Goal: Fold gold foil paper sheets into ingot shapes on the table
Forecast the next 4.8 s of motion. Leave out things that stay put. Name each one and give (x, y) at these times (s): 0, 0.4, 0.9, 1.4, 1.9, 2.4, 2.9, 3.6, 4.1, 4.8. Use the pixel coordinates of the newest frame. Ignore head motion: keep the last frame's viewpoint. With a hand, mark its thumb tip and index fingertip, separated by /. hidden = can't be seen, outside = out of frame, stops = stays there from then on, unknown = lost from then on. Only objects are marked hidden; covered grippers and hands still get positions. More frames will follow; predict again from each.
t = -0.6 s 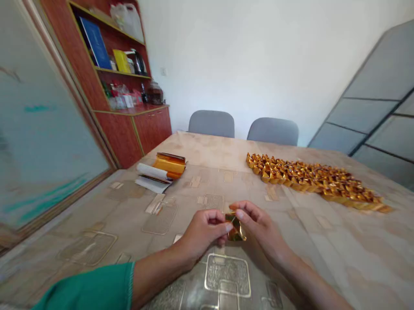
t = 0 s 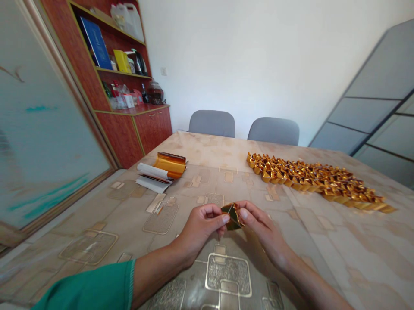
folded gold foil paper piece: (232, 216) (229, 209) (231, 209) (232, 208) (231, 208) (232, 215) (236, 225) (238, 226) (233, 227) (229, 227)
left hand: (231, 216)/(223, 223) (226, 207)/(222, 205) (225, 208)/(220, 209) (228, 209)/(224, 208) (229, 210)/(223, 210) (229, 211)/(224, 213) (236, 222)/(234, 224) (230, 226)/(226, 222) (228, 222)/(230, 211) (231, 218)/(228, 216)
right hand: (238, 212)/(231, 217) (231, 216)/(236, 224) (231, 217)/(235, 226) (231, 216)/(237, 226) (230, 215)/(235, 226) (237, 216)/(233, 225) (241, 216)/(241, 233) (244, 218)/(245, 228) (240, 221)/(238, 227) (236, 220)/(235, 229)

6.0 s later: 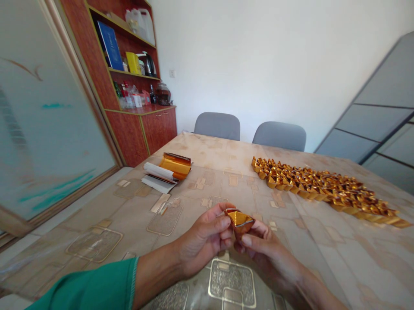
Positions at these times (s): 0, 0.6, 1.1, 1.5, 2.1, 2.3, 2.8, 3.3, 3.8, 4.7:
folded gold foil paper piece: (240, 223) (234, 229) (231, 236) (232, 235) (231, 235) (237, 228) (232, 232) (229, 233) (231, 228) (236, 219)
left hand: (231, 220)/(233, 210) (235, 224)/(233, 214) (240, 228)/(237, 224) (240, 225)/(238, 223) (238, 226)/(233, 223) (231, 214)/(237, 218) (239, 229)/(237, 223) (238, 227)/(238, 225) (235, 223)/(237, 219) (237, 223)/(237, 232)
right hand: (244, 239)/(236, 228) (246, 231)/(241, 233) (241, 232)/(241, 237) (242, 232)/(237, 233) (240, 232)/(240, 238) (246, 227)/(242, 230) (241, 230)/(240, 235) (239, 232)/(239, 237) (243, 227)/(238, 227) (240, 231)/(238, 211)

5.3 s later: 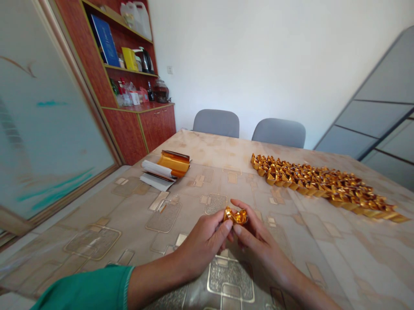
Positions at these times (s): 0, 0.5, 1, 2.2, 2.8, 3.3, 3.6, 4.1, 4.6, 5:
folded gold foil paper piece: (235, 216) (235, 216) (233, 216) (233, 214) (240, 220) (237, 219) (233, 225) (229, 224) (228, 224) (233, 219)
left hand: (235, 221)/(234, 236) (242, 231)/(240, 228) (233, 222)/(233, 231) (233, 216)/(233, 217) (236, 223)/(237, 229) (237, 224)/(234, 225) (233, 216)/(228, 215) (234, 228)/(233, 223) (236, 227)/(233, 222) (234, 216)/(235, 215)
right hand: (237, 225)/(232, 202) (238, 219)/(232, 210) (241, 223)/(234, 204) (242, 228)/(234, 218) (240, 223)/(235, 220) (238, 221)/(234, 217) (247, 217)/(238, 210) (235, 246)/(233, 246) (233, 233)/(238, 241) (236, 223)/(245, 234)

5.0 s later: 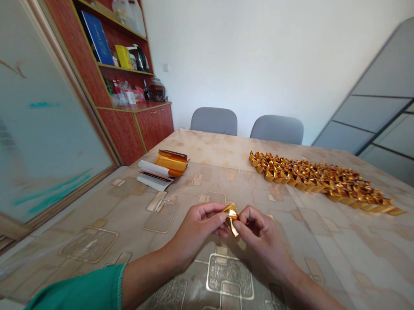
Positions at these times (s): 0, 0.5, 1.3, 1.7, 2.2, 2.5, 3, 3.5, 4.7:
folded gold foil paper piece: (231, 217) (231, 213) (232, 212) (233, 213) (229, 218) (230, 214) (237, 220) (239, 221) (226, 213)
left hand: (232, 215)/(234, 214) (230, 213)/(225, 209) (226, 206)/(226, 206) (225, 207)/(226, 203) (231, 217)/(227, 222) (231, 219)/(230, 208) (232, 222)/(232, 211) (229, 211)/(224, 214) (223, 204)/(220, 199)
right hand: (235, 221)/(244, 232) (235, 225)/(238, 216) (246, 214)/(246, 221) (246, 217)/(247, 222) (239, 220)/(241, 214) (238, 217)/(236, 213) (240, 213)/(233, 217) (242, 209)/(240, 216) (236, 223)/(232, 208)

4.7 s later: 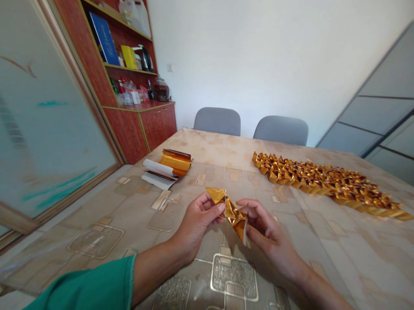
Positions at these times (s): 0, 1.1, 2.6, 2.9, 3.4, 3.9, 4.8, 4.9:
left hand: (228, 204)/(224, 199) (237, 221)/(233, 215) (237, 218)/(231, 214) (234, 220)/(228, 215) (235, 213)/(227, 209) (236, 213)/(230, 206) (236, 213)/(229, 204) (234, 209)/(228, 201)
right hand: (241, 223)/(237, 208) (237, 220)/(244, 229) (238, 221)/(244, 225) (240, 224)/(243, 227) (241, 220)/(242, 226) (246, 211)/(243, 230) (239, 217)/(244, 232) (242, 215)/(247, 230)

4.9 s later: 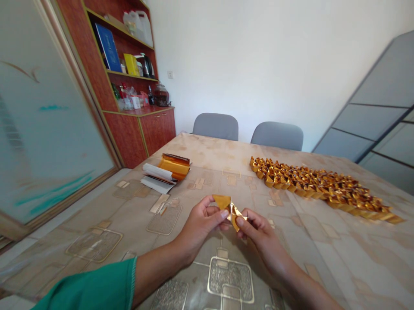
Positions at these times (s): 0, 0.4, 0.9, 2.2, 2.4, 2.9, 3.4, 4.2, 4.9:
folded gold foil paper piece: (230, 211) (235, 213) (236, 218) (233, 222) (233, 222) (232, 216) (234, 217) (236, 217) (231, 216)
left hand: (230, 212)/(225, 204) (226, 216)/(233, 215) (227, 219)/(229, 224) (229, 217)/(219, 215) (229, 218)/(220, 215) (231, 221)/(221, 220) (238, 228)/(226, 227) (235, 224)/(224, 223) (235, 222)/(222, 223)
right hand: (238, 218)/(243, 232) (241, 216)/(244, 229) (239, 220)/(240, 219) (239, 229)/(236, 229) (240, 228)/(238, 229) (239, 226)/(239, 232) (239, 224)/(245, 234) (236, 222)/(245, 225) (238, 222)/(244, 227)

